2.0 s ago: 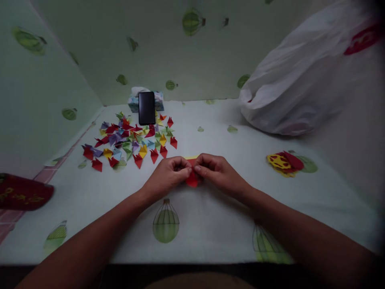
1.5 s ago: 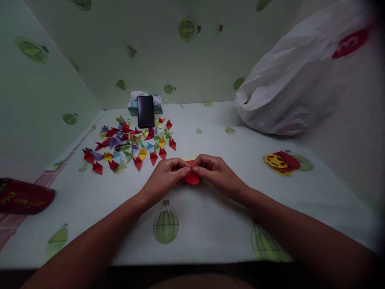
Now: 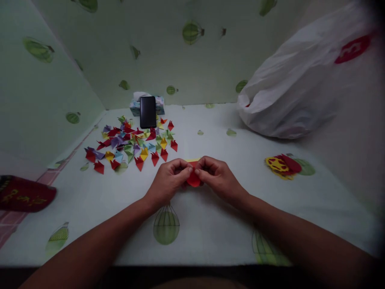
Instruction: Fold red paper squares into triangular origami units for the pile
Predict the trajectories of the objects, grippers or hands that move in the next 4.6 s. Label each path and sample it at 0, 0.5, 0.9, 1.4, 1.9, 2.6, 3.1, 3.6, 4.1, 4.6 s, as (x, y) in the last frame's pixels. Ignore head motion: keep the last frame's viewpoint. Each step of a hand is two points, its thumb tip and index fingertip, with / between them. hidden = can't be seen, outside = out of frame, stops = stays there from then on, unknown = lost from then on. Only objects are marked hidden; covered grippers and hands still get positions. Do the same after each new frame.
red origami paper: (194, 178) (193, 180) (193, 181) (193, 181) (192, 182) (193, 184) (192, 181) (191, 181) (190, 186) (191, 187)
left hand: (196, 168)/(193, 172) (195, 169)/(193, 173) (195, 171)/(193, 174) (195, 173)/(192, 176) (196, 172)/(192, 175) (197, 178)/(194, 180) (196, 172)/(191, 175) (195, 171)/(192, 176) (195, 178)/(191, 180) (195, 180)/(191, 181)

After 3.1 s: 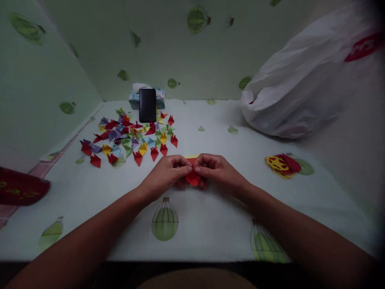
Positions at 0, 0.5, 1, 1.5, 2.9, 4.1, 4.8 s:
red origami paper: (192, 177) (192, 178) (191, 183) (191, 183) (195, 159) (195, 159) (194, 164)
left hand: (197, 168)/(192, 171) (196, 168)/(192, 172) (196, 175)/(192, 177) (195, 177)/(192, 178) (199, 165)/(197, 158) (194, 162)/(188, 159) (195, 165)/(192, 157)
right hand: (192, 169)/(197, 171) (192, 169)/(199, 172) (192, 170)/(198, 176) (194, 170)/(200, 179) (205, 156)/(207, 167) (196, 166)/(199, 176) (199, 162)/(201, 167)

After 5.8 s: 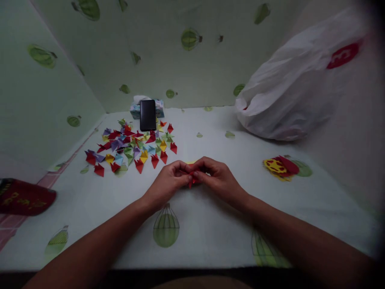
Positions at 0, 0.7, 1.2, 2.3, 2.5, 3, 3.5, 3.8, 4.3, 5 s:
left hand: (196, 177)/(193, 173) (196, 173)/(193, 171) (194, 172)/(191, 167) (193, 169)/(188, 163) (193, 168)/(187, 162) (194, 170)/(189, 163) (195, 171)/(190, 163) (195, 172)/(190, 162) (197, 177)/(192, 164) (193, 168)/(190, 164)
right hand: (194, 173)/(191, 172) (197, 172)/(195, 171) (197, 166)/(197, 166) (194, 169)/(193, 167) (194, 167)/(194, 167) (194, 168)/(194, 167) (193, 167)/(194, 168) (192, 170)/(192, 170) (193, 171)/(192, 174) (196, 164)/(197, 171)

